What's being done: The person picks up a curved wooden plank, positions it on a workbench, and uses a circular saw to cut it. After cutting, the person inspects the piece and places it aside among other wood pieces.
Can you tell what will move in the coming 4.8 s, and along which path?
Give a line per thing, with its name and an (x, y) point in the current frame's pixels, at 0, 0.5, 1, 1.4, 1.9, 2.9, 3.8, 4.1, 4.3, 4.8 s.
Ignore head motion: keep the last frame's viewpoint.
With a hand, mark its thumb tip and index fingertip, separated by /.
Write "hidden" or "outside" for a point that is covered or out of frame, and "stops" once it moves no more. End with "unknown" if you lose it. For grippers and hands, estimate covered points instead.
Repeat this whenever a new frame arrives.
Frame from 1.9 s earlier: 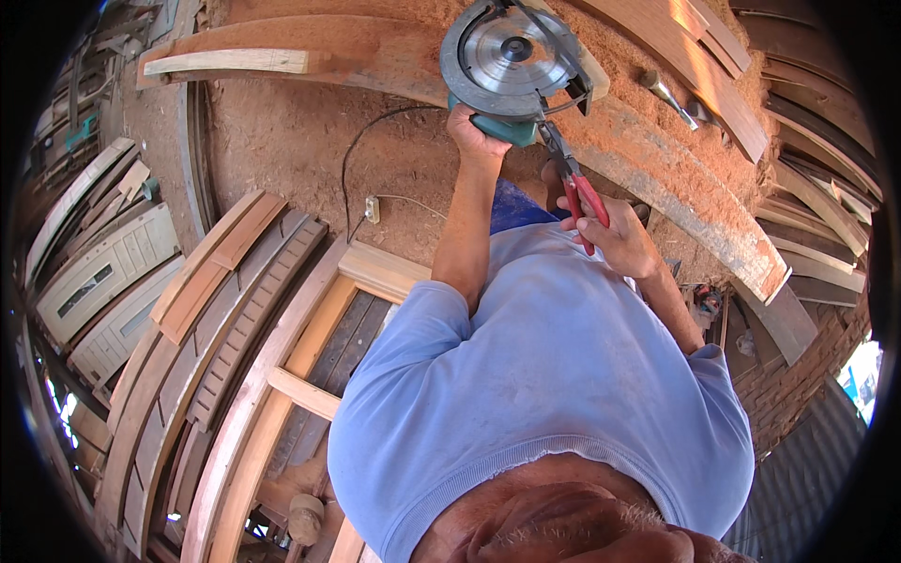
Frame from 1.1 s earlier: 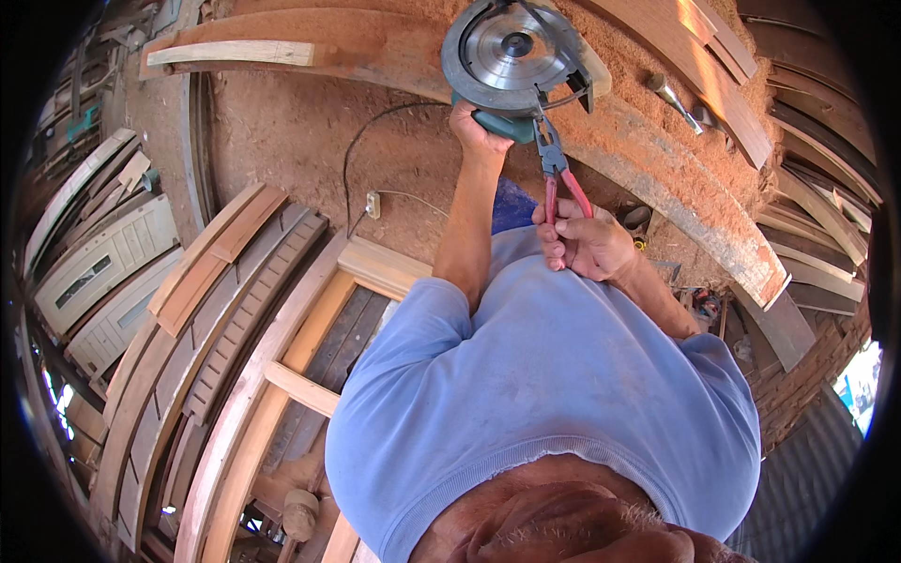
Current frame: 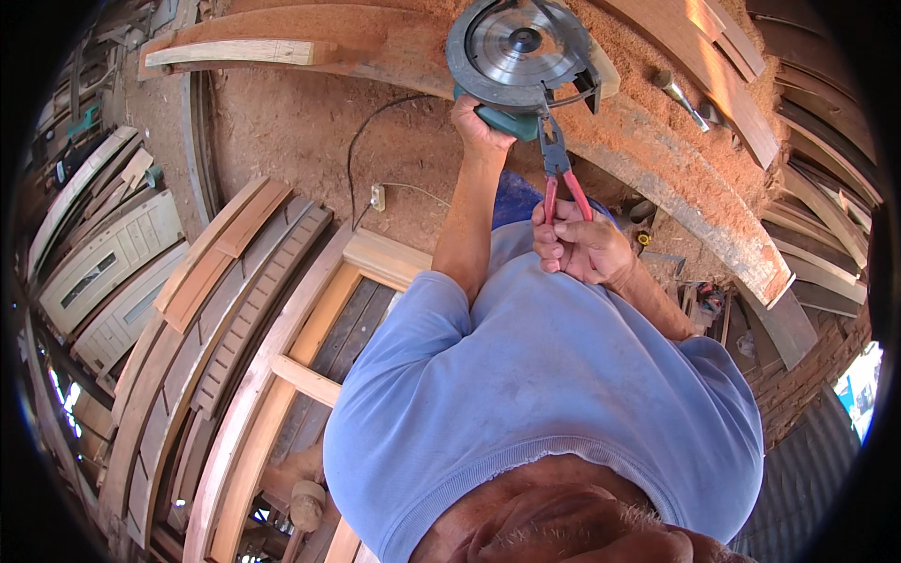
teal circular saw: (520, 63) (523, 64) (524, 64) (534, 51) (515, 86) (382, 190) (362, 200) (360, 210) (354, 225) (376, 202)
red-handled pliers: (558, 172) (561, 173) (561, 174) (598, 175) (660, 138) (657, 128) stops
left hand: (479, 84)/(486, 65) (482, 84)/(487, 64) (481, 84)/(488, 65) (488, 79)/(490, 84) (484, 119)/(483, 103) (369, 194)/(365, 164) (353, 235)/(358, 201) (329, 239)/(347, 218) (344, 208)/(353, 211) (363, 187)/(362, 188)
right hand: (561, 230)/(540, 218) (564, 229)/(542, 218) (564, 227)/(542, 218) (605, 214)/(580, 183) (660, 162)/(669, 143) (415, 228)/(390, 188) (378, 215)/(378, 204) (373, 233)/(368, 222) (366, 242)/(366, 232) (356, 243)/(352, 227)

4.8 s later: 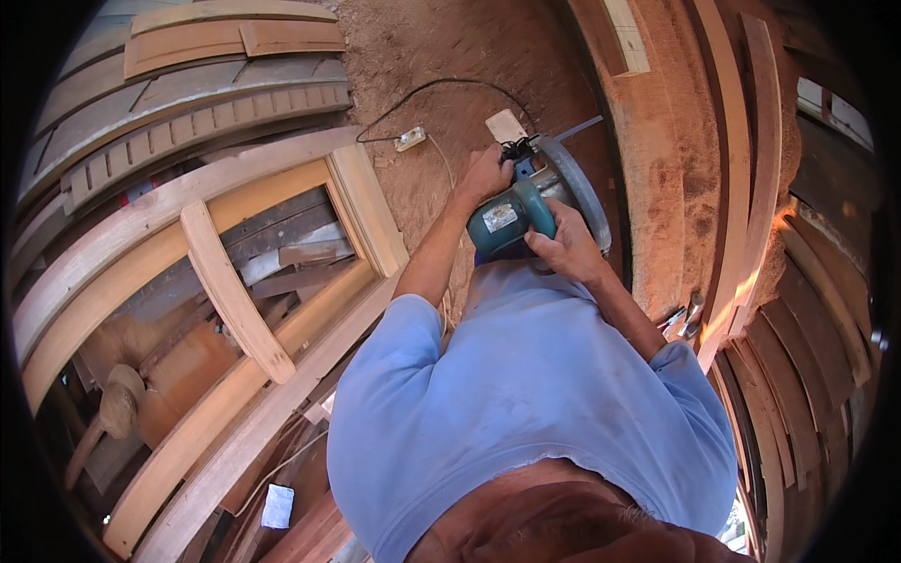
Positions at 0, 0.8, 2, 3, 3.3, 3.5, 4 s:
teal circular saw: (538, 203) (531, 193) (633, 121) (628, 116) (627, 112) (625, 109) (624, 104)
left hand: (510, 164)/(498, 158) (505, 155)/(499, 145) (582, 89)/(601, 97) (589, 72)/(607, 82) (589, 66)/(605, 64) (588, 65)/(602, 60) (588, 59)/(603, 57)
right hand: (531, 234)/(525, 209) (528, 220)/(524, 199) (637, 153)/(633, 128) (626, 147)/(628, 135) (626, 140)/(627, 129) (626, 136)/(625, 126) (625, 132)/(626, 124)

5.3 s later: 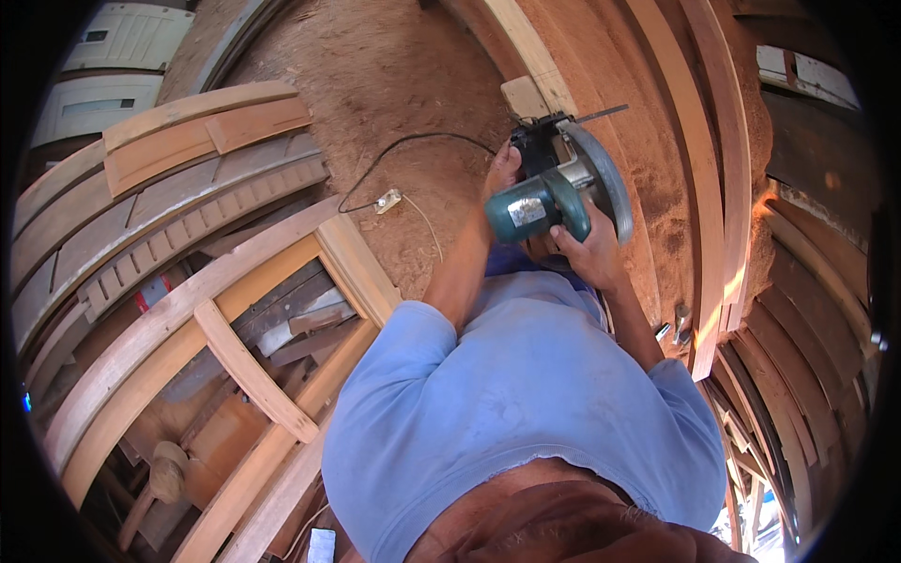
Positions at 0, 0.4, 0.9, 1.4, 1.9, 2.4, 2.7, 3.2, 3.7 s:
teal circular saw: (559, 190) (564, 211) (556, 185) (545, 158) (539, 143) (537, 136) (534, 131) (529, 123) (527, 115)
left hand: (516, 146)/(538, 135) (522, 165)/(542, 151) (512, 142)/(533, 129) (501, 117)/(523, 107) (497, 105)/(516, 93) (492, 99)/(513, 87) (491, 94)/(511, 83) (487, 88)/(506, 77) (483, 82)/(504, 71)
right hand: (556, 228)/(559, 206) (560, 251)/(564, 231) (552, 225)/(555, 213) (543, 194)/(547, 180) (539, 178)/(541, 166) (535, 170)/(537, 159) (534, 168)/(534, 153) (530, 160)/(530, 144) (524, 152)/(526, 137)

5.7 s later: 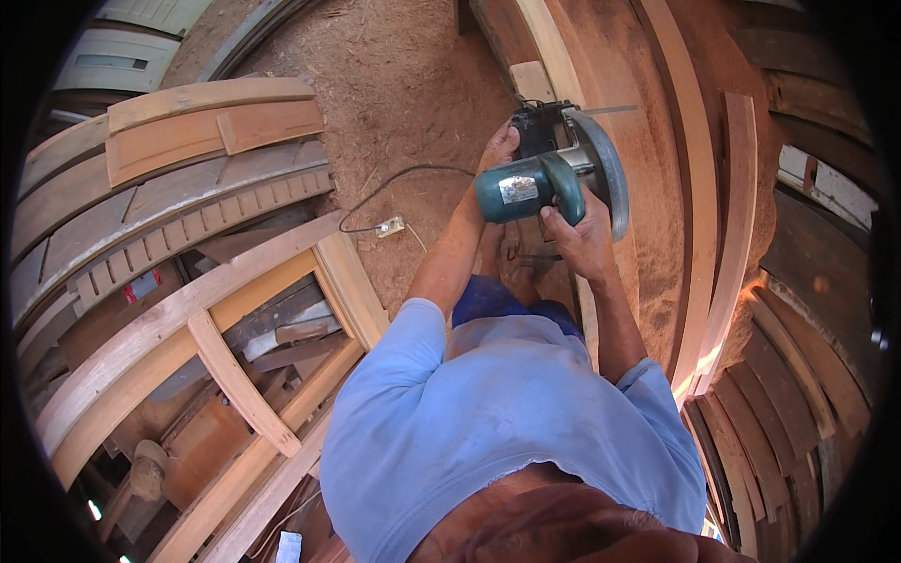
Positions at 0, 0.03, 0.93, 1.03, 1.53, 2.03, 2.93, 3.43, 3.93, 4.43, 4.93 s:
teal circular saw: (552, 172) (552, 173) (550, 151) (548, 146) (546, 136) (542, 125) (536, 107) (532, 97) (528, 87) (525, 78) (522, 70)
left hand: (515, 126)/(536, 115) (516, 127)/(536, 116) (505, 157)/(518, 146) (508, 155)/(519, 144) (495, 151)/(507, 147) (505, 154)/(511, 140) (503, 136)/(510, 121) (503, 127)/(509, 112) (501, 118)/(507, 103) (500, 108)/(506, 94) (501, 100)/(505, 85)
right hand: (546, 210)/(548, 193) (546, 210)/(548, 195) (540, 182)/(538, 165) (538, 180)/(537, 161) (537, 166)/(537, 147) (531, 152)/(530, 137) (525, 130)/(526, 114) (521, 119)/(520, 107) (519, 106)/(517, 95) (514, 92)/(514, 81) (510, 84)/(511, 72)

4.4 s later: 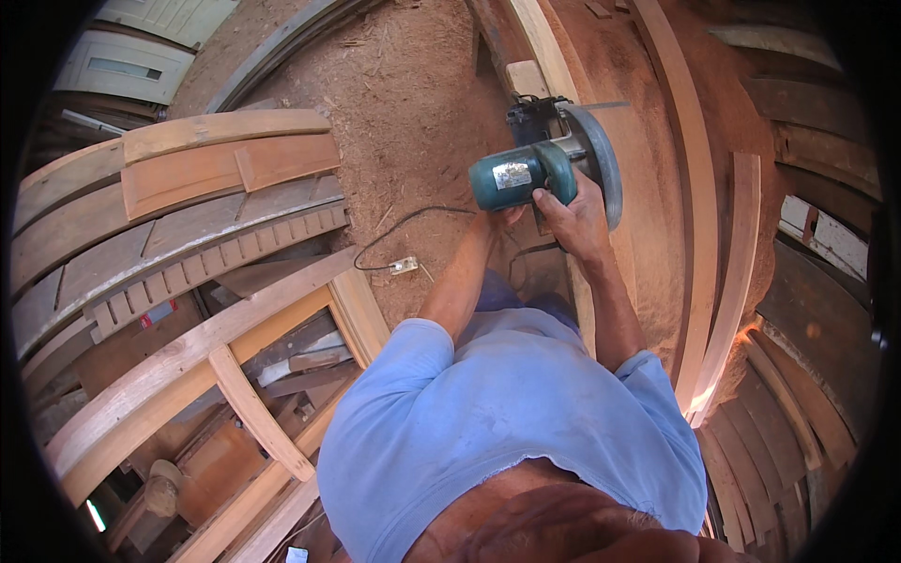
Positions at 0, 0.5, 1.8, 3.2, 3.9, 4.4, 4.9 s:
teal circular saw: (548, 163) (545, 155) (535, 130) (527, 103) (521, 87) (518, 78) (515, 71)
left hand: (520, 186)/(527, 169) (521, 177)/(526, 160) (502, 166)/(511, 144) (503, 131)/(508, 113) (500, 119)/(504, 103) (496, 112)/(499, 95) (497, 101)/(498, 85)
right hand: (539, 192)/(539, 177) (536, 183)/(536, 166) (525, 149)/(525, 136) (514, 114)/(518, 107) (505, 92)/(509, 85) (503, 81)/(505, 74) (499, 73)/(499, 62)

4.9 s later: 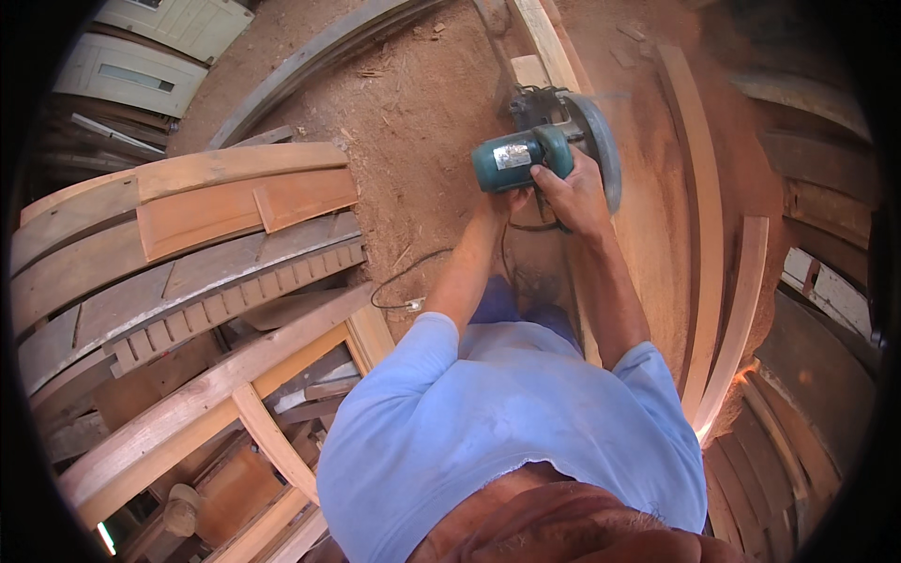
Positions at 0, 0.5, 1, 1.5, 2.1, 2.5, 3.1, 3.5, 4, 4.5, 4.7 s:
teal circular saw: (548, 149) (548, 141) (543, 129) (538, 119) (536, 106) (531, 95) (530, 87) (522, 79) (525, 69) (520, 57) (517, 65)
left hand: (524, 171)/(526, 152) (531, 173)/(533, 155) (529, 164)/(530, 147) (528, 155)/(530, 138) (523, 145)/(526, 131) (513, 121)/(519, 110) (495, 109)/(509, 103) (499, 112)/(505, 100) (500, 99)/(504, 92) (512, 99)/(511, 83) (513, 114)/(511, 100)
right hand: (538, 169)/(537, 152) (536, 159)/(536, 143) (530, 143)/(530, 128) (525, 130)/(525, 119) (517, 111)/(522, 105) (514, 99)/(519, 92) (508, 83)/(514, 80) (504, 76)/(508, 71) (507, 64)/(509, 61) (503, 55)/(506, 51) (499, 53)/(503, 48)

